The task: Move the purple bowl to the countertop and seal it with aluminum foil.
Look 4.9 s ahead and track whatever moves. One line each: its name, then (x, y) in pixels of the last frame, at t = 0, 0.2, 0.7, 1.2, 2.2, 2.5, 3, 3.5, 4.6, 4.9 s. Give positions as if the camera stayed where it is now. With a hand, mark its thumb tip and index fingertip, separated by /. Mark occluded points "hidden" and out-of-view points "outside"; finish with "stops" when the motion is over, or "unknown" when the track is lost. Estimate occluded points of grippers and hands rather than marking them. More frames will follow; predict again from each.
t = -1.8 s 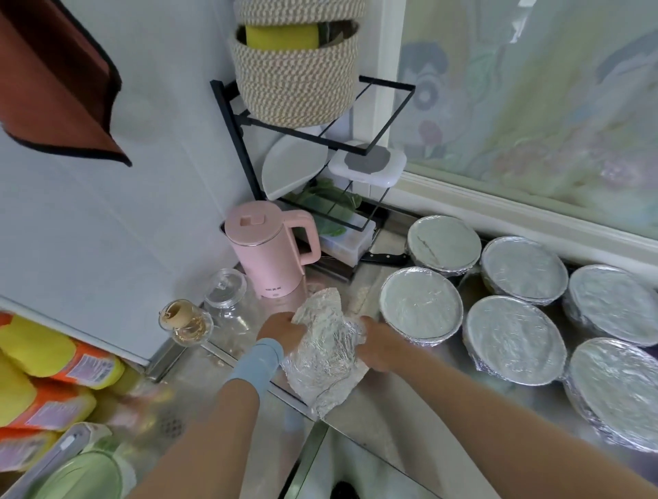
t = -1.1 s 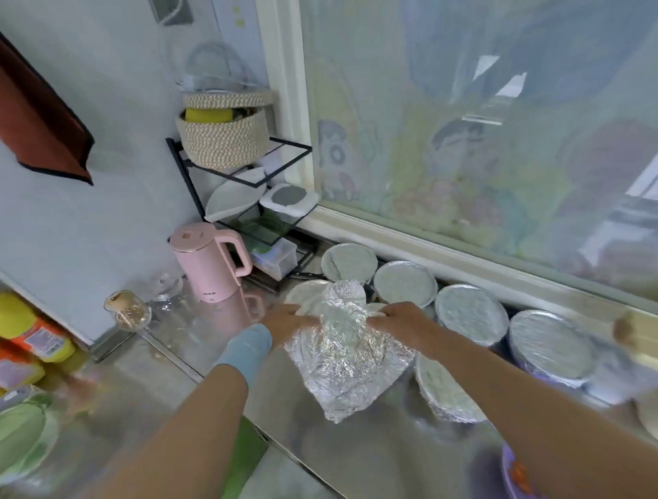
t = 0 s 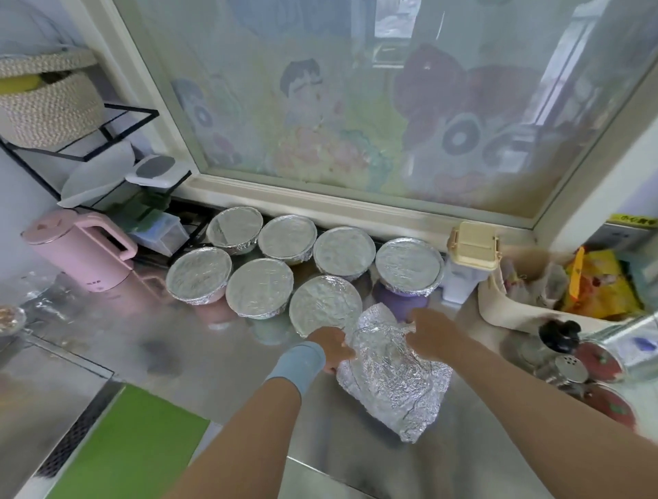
aluminum foil sheet: (393, 372) (406, 373) (454, 344) stops
purple bowl with diced carrots: (407, 384) (407, 384) (407, 384) (407, 384) (407, 384) (407, 384) (407, 384) (407, 384) (404, 382) (377, 367)
foil-covered pink bowl: (198, 275) (198, 275) (198, 275) (202, 275) (172, 264) (178, 267) stops
foil-covered green bowl: (259, 288) (259, 288) (259, 288) (259, 288) (259, 288) (258, 288) (236, 280) stops
foil-covered beige bowl: (325, 306) (325, 306) (325, 306) (325, 306) (325, 306) (325, 306) (325, 306) (325, 309) (287, 307) (287, 307)
left hand: (352, 355)/(342, 354) (358, 358)/(348, 352) (278, 287)/(274, 290) (175, 273)/(160, 265) (192, 253)/(196, 256) (226, 286)/(230, 291) (195, 288)/(195, 292) (291, 306)/(298, 309) (351, 347)/(349, 351) (352, 348)/(348, 355)
right hand: (411, 332)/(408, 314) (403, 337)/(395, 312) (313, 282)/(303, 274) (217, 256)/(219, 259) (264, 247)/(269, 248) (274, 268)/(275, 270) (271, 268)/(277, 268) (358, 300)/(357, 303) (416, 344)/(410, 332) (402, 332)/(394, 338)

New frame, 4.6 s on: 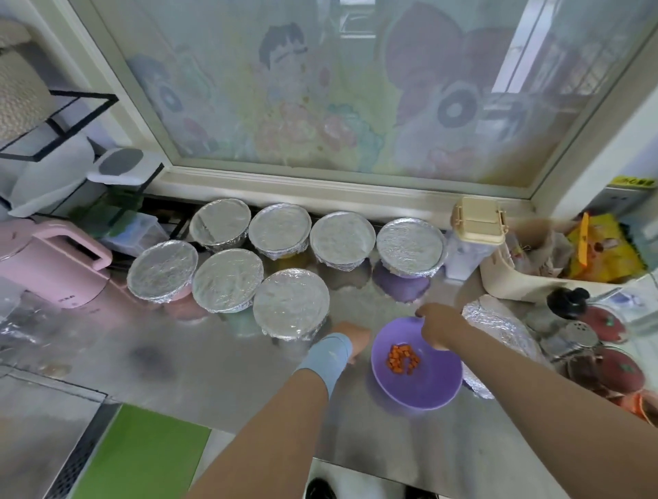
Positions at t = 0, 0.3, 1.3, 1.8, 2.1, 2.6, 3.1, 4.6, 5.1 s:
aluminum foil sheet: (504, 334) (504, 334) (504, 334) (504, 334) (522, 345) (512, 340) (554, 326) (388, 324) (390, 304)
purple bowl with diced carrots: (416, 364) (390, 353) (380, 345) (397, 346) (401, 366) stops
foil-covered beige bowl: (291, 303) (291, 303) (293, 292) stops
left hand: (366, 338)/(362, 343) (366, 340)/(362, 347) (301, 325)/(305, 334) (362, 311)/(353, 317) (417, 309)/(414, 301) (395, 311)/(396, 319) (424, 304)/(408, 307) (335, 277)/(324, 254) (317, 234)/(313, 251)
right hand: (431, 327)/(421, 315) (415, 317)/(407, 323) (350, 294)/(340, 295) (420, 300)/(403, 297) (460, 318)/(424, 303) (432, 321)/(426, 322) (421, 278)/(417, 283) (365, 266)/(365, 266) (354, 260)/(368, 253)

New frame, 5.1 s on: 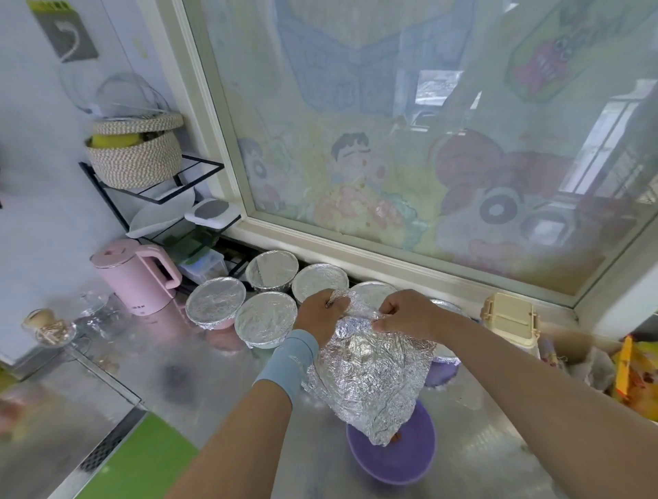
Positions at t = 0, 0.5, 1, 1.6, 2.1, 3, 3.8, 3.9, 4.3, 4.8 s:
aluminum foil sheet: (368, 368) (387, 329) (376, 356) (405, 405) (407, 428) (408, 430) (397, 421) (397, 420) (393, 427) (391, 426)
left hand: (346, 299)/(339, 313) (324, 272)/(338, 300) (345, 346)/(348, 330) (358, 427)/(352, 394) (387, 433)/(380, 396) (403, 477)/(379, 397) (386, 409)/(374, 379) (385, 406)/(372, 380) (389, 393)/(392, 375) (379, 391)/(380, 386)
right hand: (374, 330)/(389, 326) (395, 304)/(390, 301) (403, 331)/(410, 356) (432, 401)/(434, 406) (423, 409)/(426, 390) (437, 406)/(433, 419) (411, 403)/(412, 382) (412, 401)/(411, 382) (409, 401)/(405, 384) (415, 417)/(418, 393)

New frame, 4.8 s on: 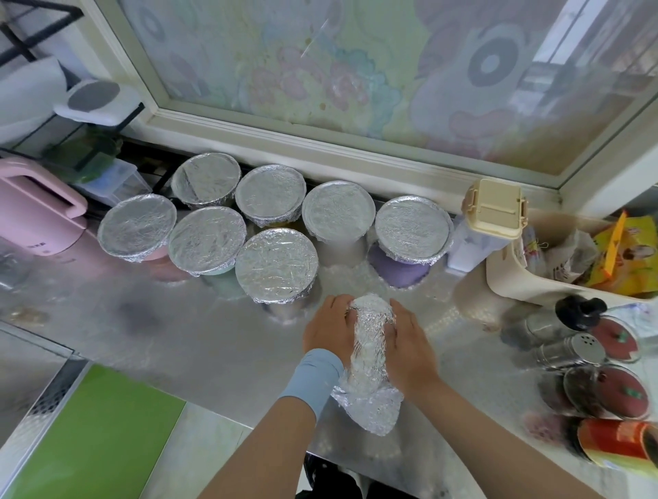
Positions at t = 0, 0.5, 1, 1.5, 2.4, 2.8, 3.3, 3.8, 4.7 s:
aluminum foil sheet: (369, 362) (363, 372) (363, 372) (365, 364) (378, 368) (378, 371) (375, 372) (377, 375) (378, 367)
purple bowl with diced carrots: (369, 358) (342, 363) (345, 375) (381, 380) (432, 384) (436, 386) (438, 400) (447, 413) (449, 407)
left hand: (350, 306)/(351, 299) (346, 310)/(353, 307) (337, 318)/(354, 302) (335, 319)/(339, 319) (370, 314)/(379, 306) (353, 315)/(359, 312) (357, 316)/(362, 318) (360, 313)/(367, 307) (336, 335)/(337, 307)
right hand: (390, 326)/(392, 301) (378, 321)/(377, 298) (371, 316)/(366, 304) (382, 325)/(380, 305) (404, 333)/(401, 315) (392, 321)/(378, 318) (404, 339)/(399, 328) (400, 337)/(400, 314) (401, 332)/(401, 314)

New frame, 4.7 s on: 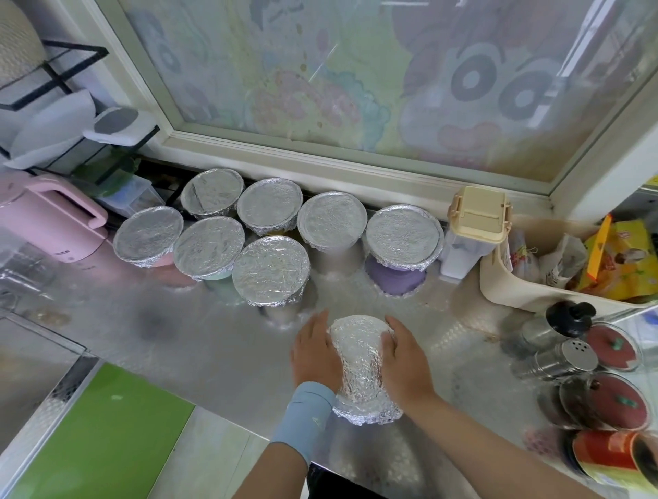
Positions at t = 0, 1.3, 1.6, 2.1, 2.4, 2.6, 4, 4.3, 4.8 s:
left hand: (323, 336)/(325, 309) (323, 333)/(331, 330) (338, 313)/(343, 302) (343, 317)/(349, 317) (349, 318)/(354, 321) (348, 318)/(351, 325) (347, 319)/(355, 319) (356, 320)/(363, 321) (348, 323)/(355, 323)
right hand: (386, 335)/(387, 317) (385, 337)/(379, 322) (376, 324)/(374, 307) (364, 317)/(357, 315) (361, 318)/(356, 317) (360, 318)/(355, 318) (373, 321)/(365, 322) (381, 325)/(373, 325) (386, 325)/(377, 325)

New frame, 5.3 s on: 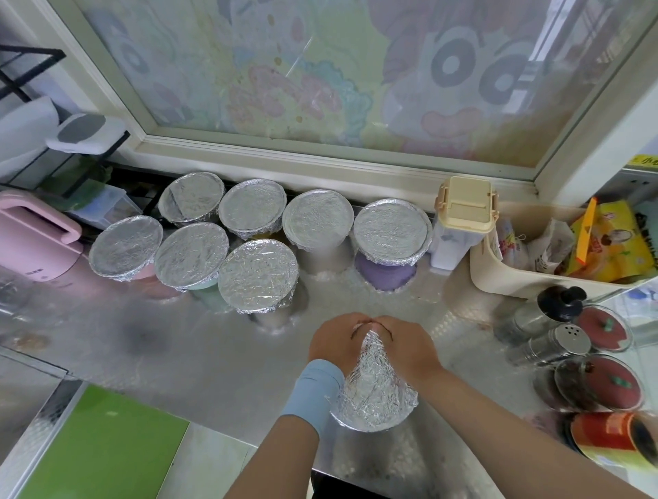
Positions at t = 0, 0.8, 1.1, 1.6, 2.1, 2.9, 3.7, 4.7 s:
left hand: (365, 323)/(370, 318) (353, 322)/(360, 328) (342, 327)/(348, 331) (359, 328)/(366, 327) (338, 338)/(353, 319) (352, 325)/(357, 327) (341, 329)/(353, 322) (356, 325)/(363, 313)
right hand: (375, 322)/(368, 324) (385, 327)/(379, 326) (379, 324)/(372, 327) (379, 327)/(373, 330) (370, 325)/(363, 316) (367, 324)/(360, 325) (381, 322)/(371, 324) (391, 320)/(382, 314)

